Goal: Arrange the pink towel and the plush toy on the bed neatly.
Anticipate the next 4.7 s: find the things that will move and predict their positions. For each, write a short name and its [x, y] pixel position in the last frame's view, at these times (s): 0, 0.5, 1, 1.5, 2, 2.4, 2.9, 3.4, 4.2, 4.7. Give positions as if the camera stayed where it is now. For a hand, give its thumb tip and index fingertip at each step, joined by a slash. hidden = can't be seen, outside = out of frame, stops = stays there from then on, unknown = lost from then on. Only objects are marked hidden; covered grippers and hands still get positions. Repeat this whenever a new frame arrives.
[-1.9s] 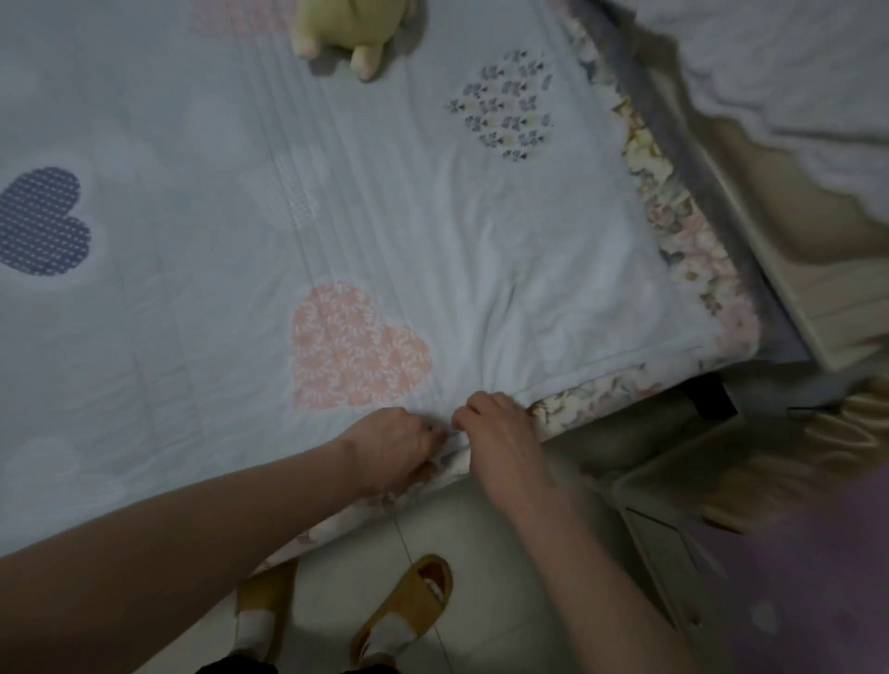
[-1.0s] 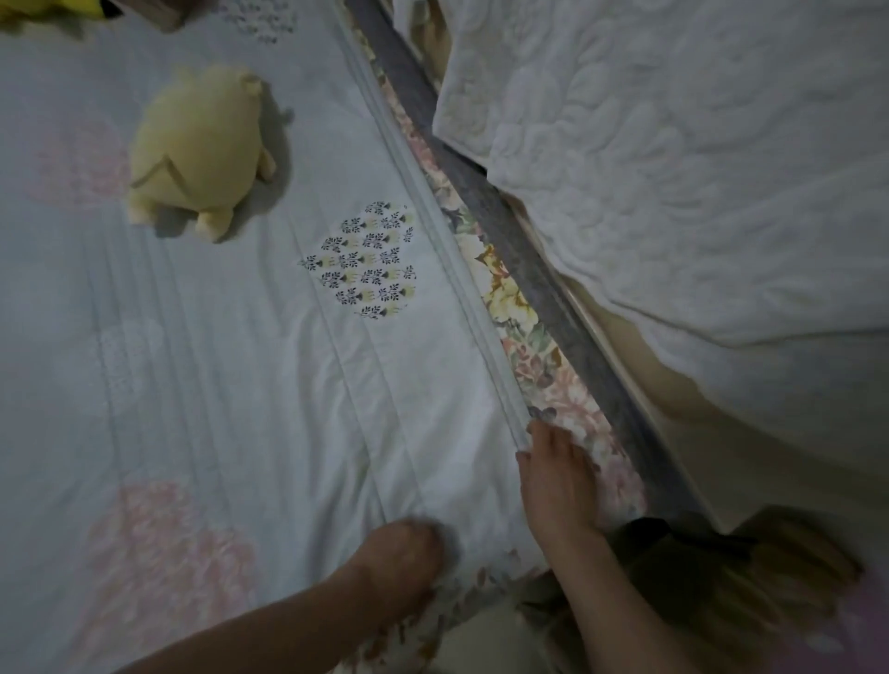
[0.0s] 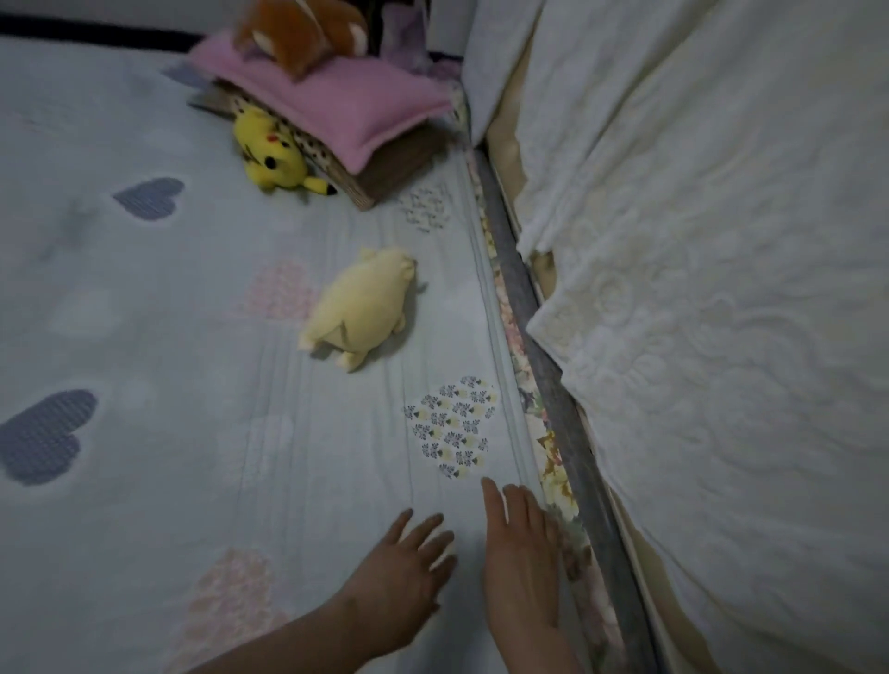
left hand: [429, 616]/[440, 555] [307, 352]/[307, 298] [292, 256]/[289, 213] [255, 263]/[254, 238] [269, 288]/[267, 269] [269, 287]/[269, 268] [268, 289]/[269, 270] [272, 248]/[267, 232] stops
right hand: [501, 584]/[485, 502] [364, 367]/[342, 298] [346, 298]/[331, 251] [281, 281]/[295, 260] [287, 296]/[303, 280] [289, 294]/[305, 277] [297, 247]/[309, 231] [297, 252]/[307, 236] [327, 156]/[342, 170] [341, 156]/[339, 164]

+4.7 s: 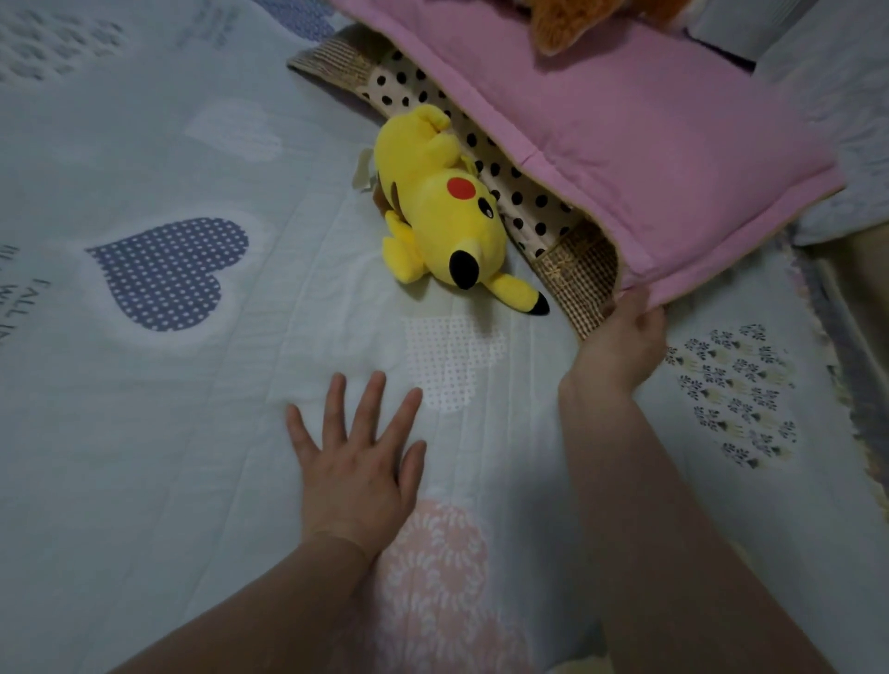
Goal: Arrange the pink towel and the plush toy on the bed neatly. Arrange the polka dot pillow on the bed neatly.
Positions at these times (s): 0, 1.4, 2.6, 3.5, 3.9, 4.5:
pillow with pink back and polka dot front: [639, 125] [548, 270] [439, 343] hidden hidden hidden
left hand: [413, 445]/[409, 395] [416, 404]/[435, 355] outside unknown
right hand: [636, 286]/[610, 291] [481, 383]/[481, 332] outside unknown

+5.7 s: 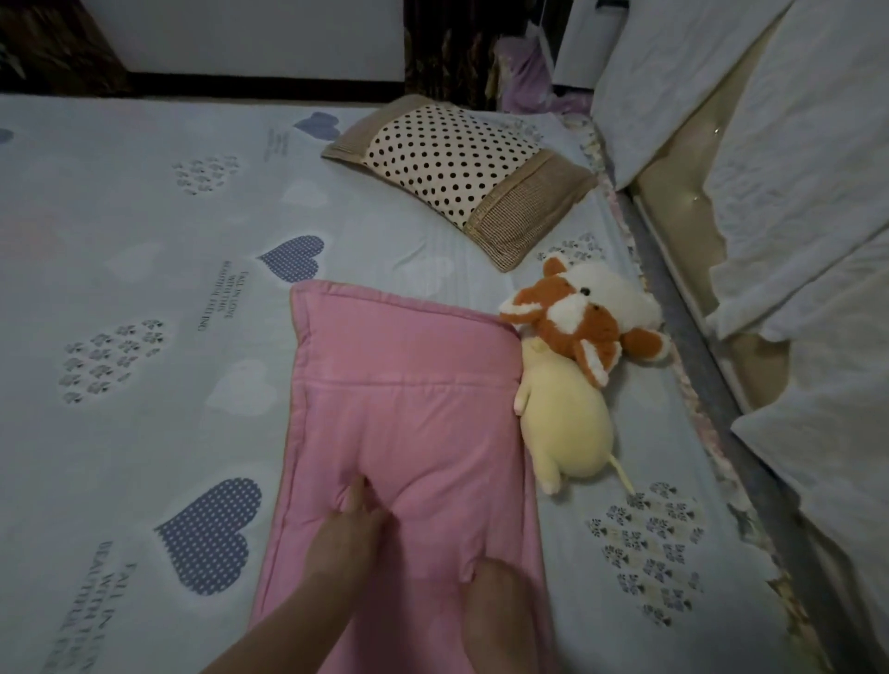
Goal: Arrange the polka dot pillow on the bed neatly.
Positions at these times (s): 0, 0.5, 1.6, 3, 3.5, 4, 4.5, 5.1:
pillow with pink back and polka dot front: [410, 486] [411, 541] outside [636, 455] stops
orange and white fox plush: [590, 313] [590, 313] [590, 313] [590, 313] [569, 323] [580, 315] [567, 326] [413, 309]
left hand: [376, 530]/[386, 513] [354, 602]/[359, 572] outside [581, 450]/[571, 354] [533, 397]/[540, 357] [579, 296]/[575, 262] [559, 332]/[570, 298] [401, 320]/[409, 263]
right hand: [473, 568]/[476, 579] outside/[459, 649] outside [597, 417]/[632, 353] [550, 382]/[549, 362] [603, 301]/[634, 287] [589, 348]/[597, 322] [477, 310]/[459, 287]

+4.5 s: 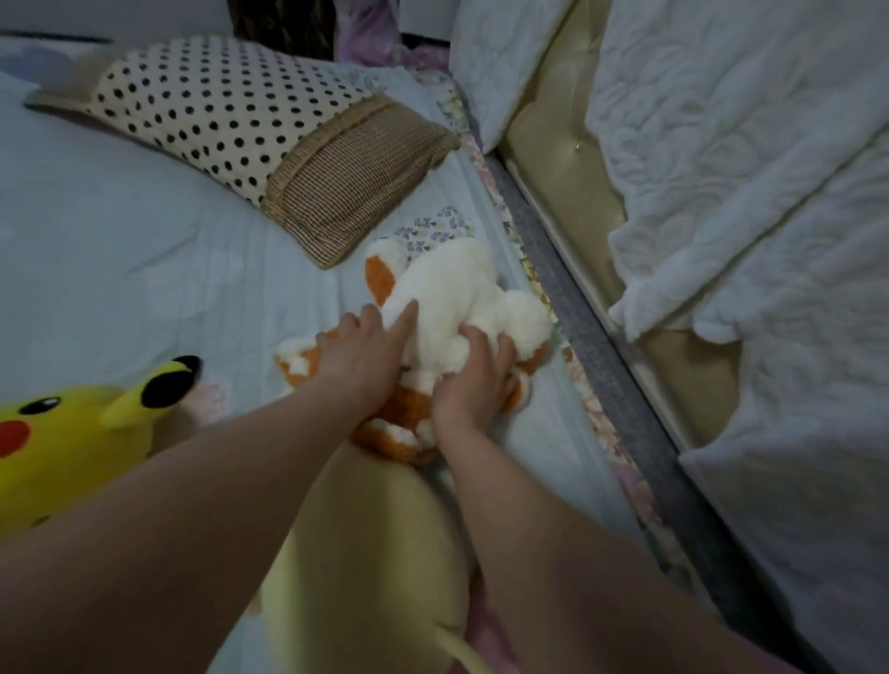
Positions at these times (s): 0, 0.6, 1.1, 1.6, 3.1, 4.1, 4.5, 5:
pillow with pink back and polka dot front: [483, 632] [483, 632] [483, 632] [483, 632] [483, 632] outside outside outside
orange and white fox plush: [431, 333] [72, 338] outside outside stops
pale yellow plush animal: [368, 570] [368, 570] [368, 570] [272, 591] hidden hidden hidden hidden
left hand: [400, 350]/[410, 290] outside unknown
right hand: [450, 370]/[459, 326] [16, 351]/outside unknown

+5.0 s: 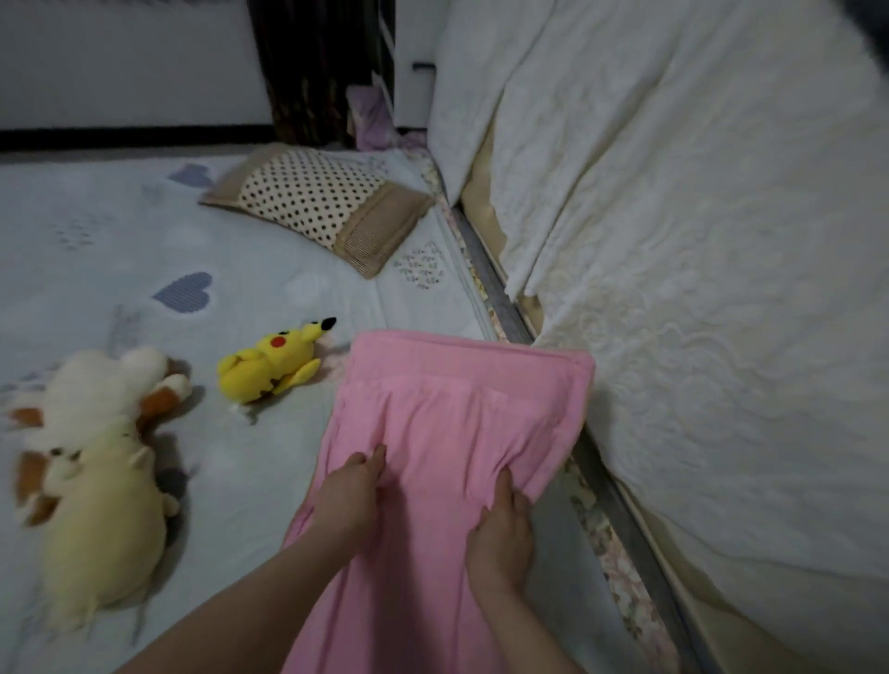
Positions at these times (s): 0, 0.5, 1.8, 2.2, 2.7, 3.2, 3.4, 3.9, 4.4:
pillow with pink back and polka dot front: [431, 507] [377, 458] [335, 464] [338, 468] [337, 548] [347, 562] [390, 513] [262, 574] [300, 527]
left hand: [383, 486]/[385, 441] [314, 429]/[307, 374] [275, 458]/[277, 446] [271, 433]/[269, 418] [265, 444]/[264, 425] [276, 448]/[275, 427] [294, 394]/[292, 391] [49, 409]/outside [233, 456]/[199, 399]
right hand: [488, 525]/[505, 473] [461, 418]/[463, 344] [421, 449]/[415, 413] [428, 430]/[420, 397] [426, 449]/[421, 416] [438, 444]/[435, 409] [442, 330]/[443, 298] [145, 396]/[143, 337] [318, 429]/[329, 381]

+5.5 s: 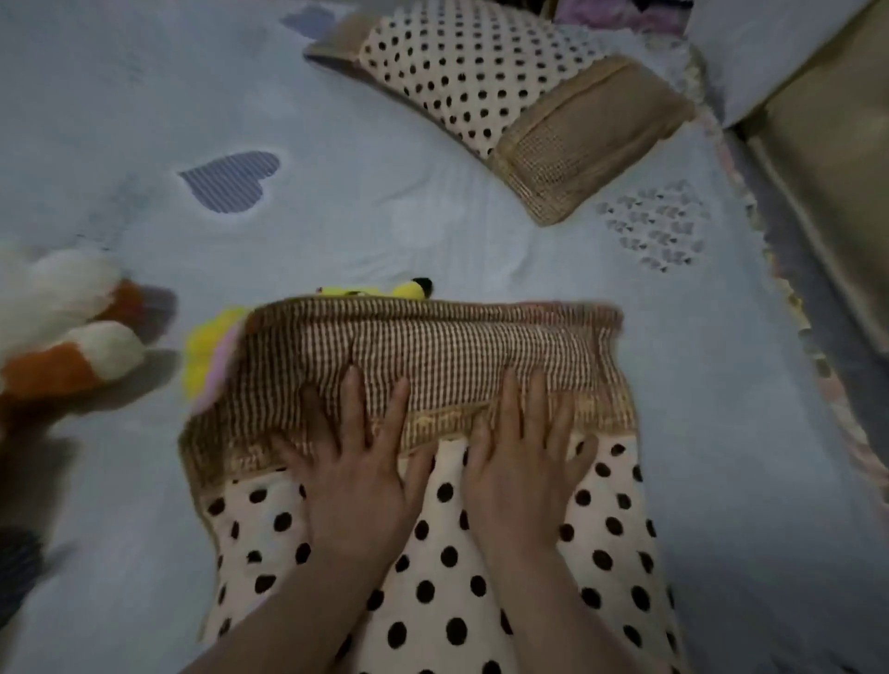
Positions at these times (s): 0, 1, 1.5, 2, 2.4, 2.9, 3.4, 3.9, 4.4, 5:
pillow with pink back and polka dot front: [442, 556] outside outside outside hidden hidden hidden outside outside outside
left hand: [427, 439]/[400, 382] outside/[426, 638] outside outside unknown
right hand: [489, 416]/[519, 372] outside/[599, 635] outside outside unknown

